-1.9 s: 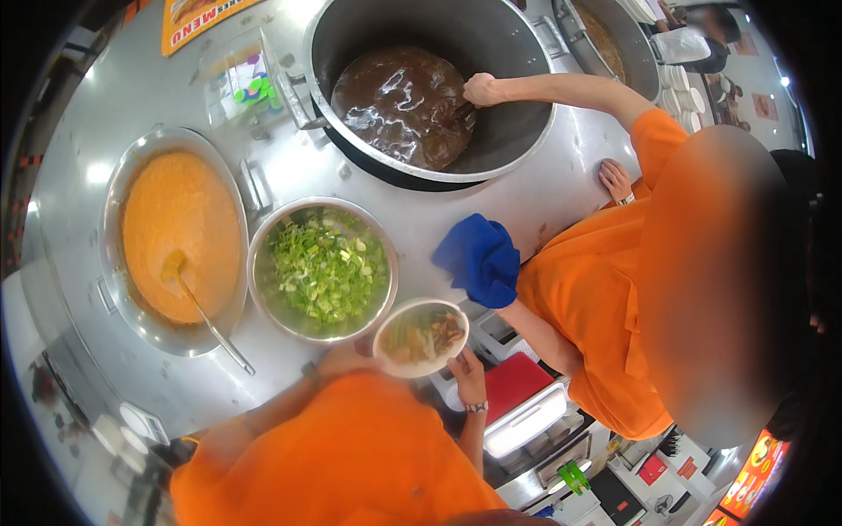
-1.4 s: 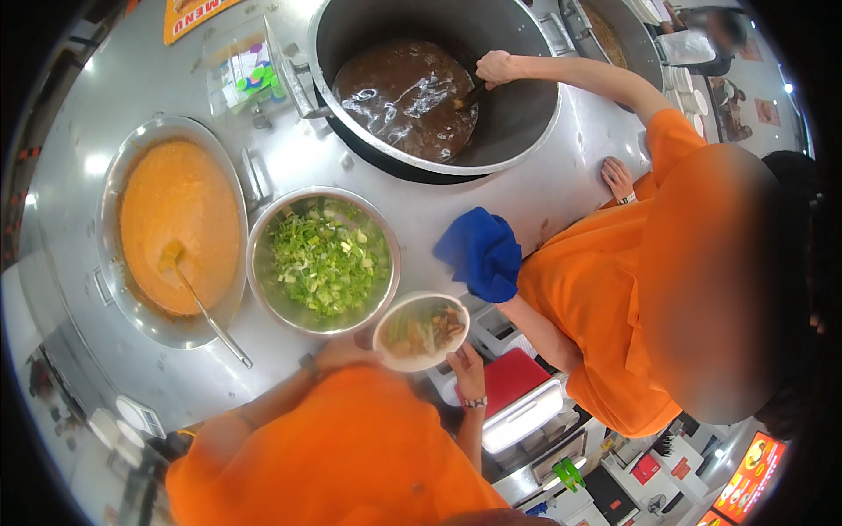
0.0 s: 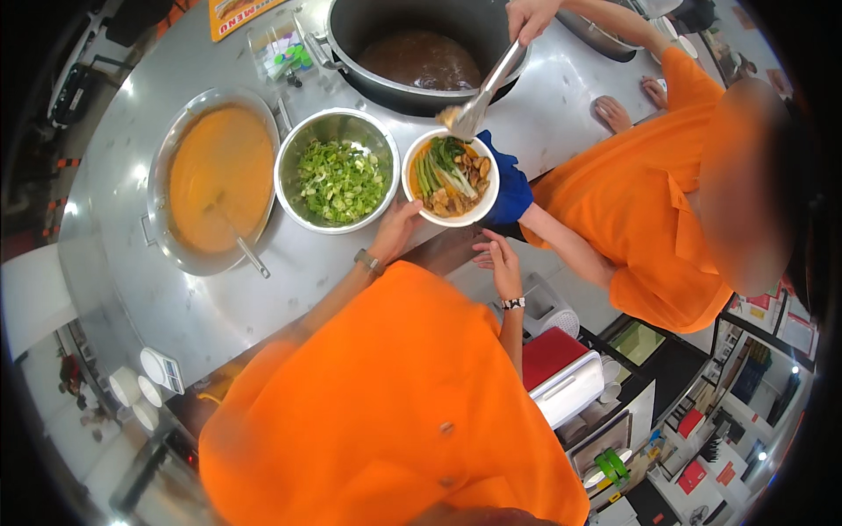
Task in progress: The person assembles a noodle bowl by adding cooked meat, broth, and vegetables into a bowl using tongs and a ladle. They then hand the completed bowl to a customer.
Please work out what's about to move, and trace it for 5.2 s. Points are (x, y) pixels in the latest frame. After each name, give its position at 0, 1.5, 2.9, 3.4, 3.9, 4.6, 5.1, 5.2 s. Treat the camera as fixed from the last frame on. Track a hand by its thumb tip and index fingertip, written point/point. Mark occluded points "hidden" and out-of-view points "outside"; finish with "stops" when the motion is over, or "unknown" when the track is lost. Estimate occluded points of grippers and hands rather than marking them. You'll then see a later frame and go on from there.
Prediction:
white bowl of noodles: (450, 178) (446, 187) (411, 254) (493, 390) (599, 481) (606, 488) stops
left hand: (418, 202)/(406, 181) (412, 206)/(408, 192) (345, 262)/(348, 246) (397, 312)/(402, 309) (409, 312)/(409, 307) (503, 368)/(501, 359) (512, 435)/(504, 431) (507, 453)/(500, 453)
right hand: (493, 241)/(484, 231) (481, 232)/(480, 219) (425, 265)/(431, 239) (483, 411)/(484, 393) (586, 488)/(587, 478) (588, 495)/(588, 481) outside outside

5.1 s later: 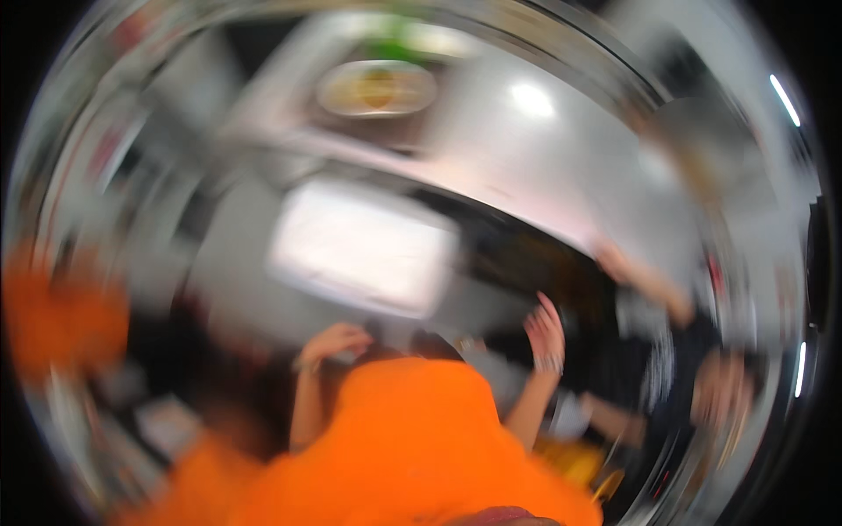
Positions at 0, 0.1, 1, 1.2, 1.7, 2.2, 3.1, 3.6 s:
left hand: (365, 341)/(369, 346) (389, 344)/(396, 342) (587, 288)/(583, 289) (609, 287)/(607, 291) (648, 279)/(644, 283) (652, 293)/(648, 297) (687, 321)/(673, 323) (735, 276)/(731, 278)
right hand: (540, 313)/(540, 295) (556, 319)/(561, 302) (651, 298)/(645, 294) (666, 304)/(655, 302) (689, 343)/(684, 337) (686, 353)/(683, 352) (724, 281)/(724, 282) (737, 284)/(733, 285)

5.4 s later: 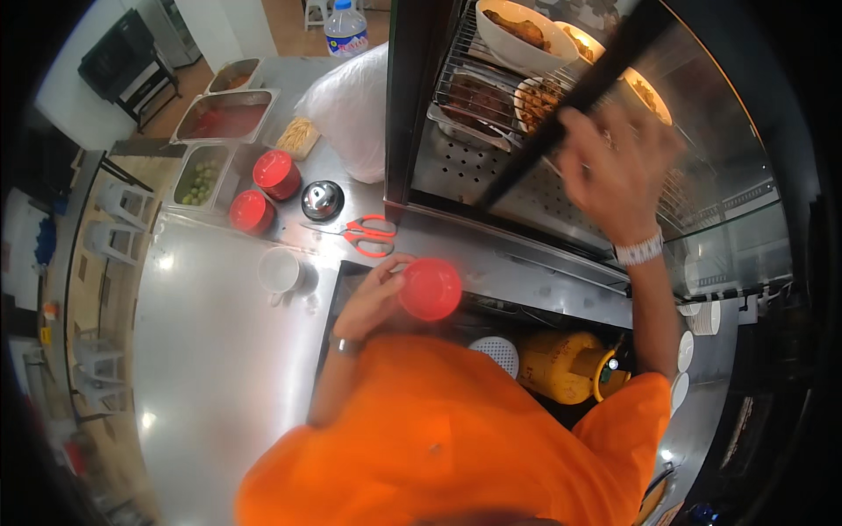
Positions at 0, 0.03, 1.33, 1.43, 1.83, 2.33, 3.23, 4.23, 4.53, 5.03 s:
small red sauce dish: (429, 289) (425, 284) (500, 200) (502, 197) (514, 241) (515, 394) (548, 439) (424, 355) (390, 366) (374, 356)
sliding glass display case door: (638, 164) (659, 170) (714, 262) stops
metal tongs: (492, 130) (492, 130) (492, 130) (492, 130) (492, 130) (492, 130) (492, 130) (492, 130) (492, 130) (551, 210)
left hand: (409, 279)/(421, 263) (402, 275)/(415, 259) (454, 206)/(458, 193) (455, 206)/(458, 195) (451, 237)/(462, 223) (468, 331)/(485, 319) (513, 356)/(527, 352) (407, 334)/(415, 320) (376, 346)/(385, 328) (367, 333)/(377, 316)
right hand: (569, 139)/(557, 107) (589, 153)/(583, 118) (535, 158)/(553, 146) (534, 218)/(564, 206) (608, 352)/(602, 348) outside outside (581, 348)/(580, 338) (554, 243)/(564, 238) (555, 217)/(564, 214)

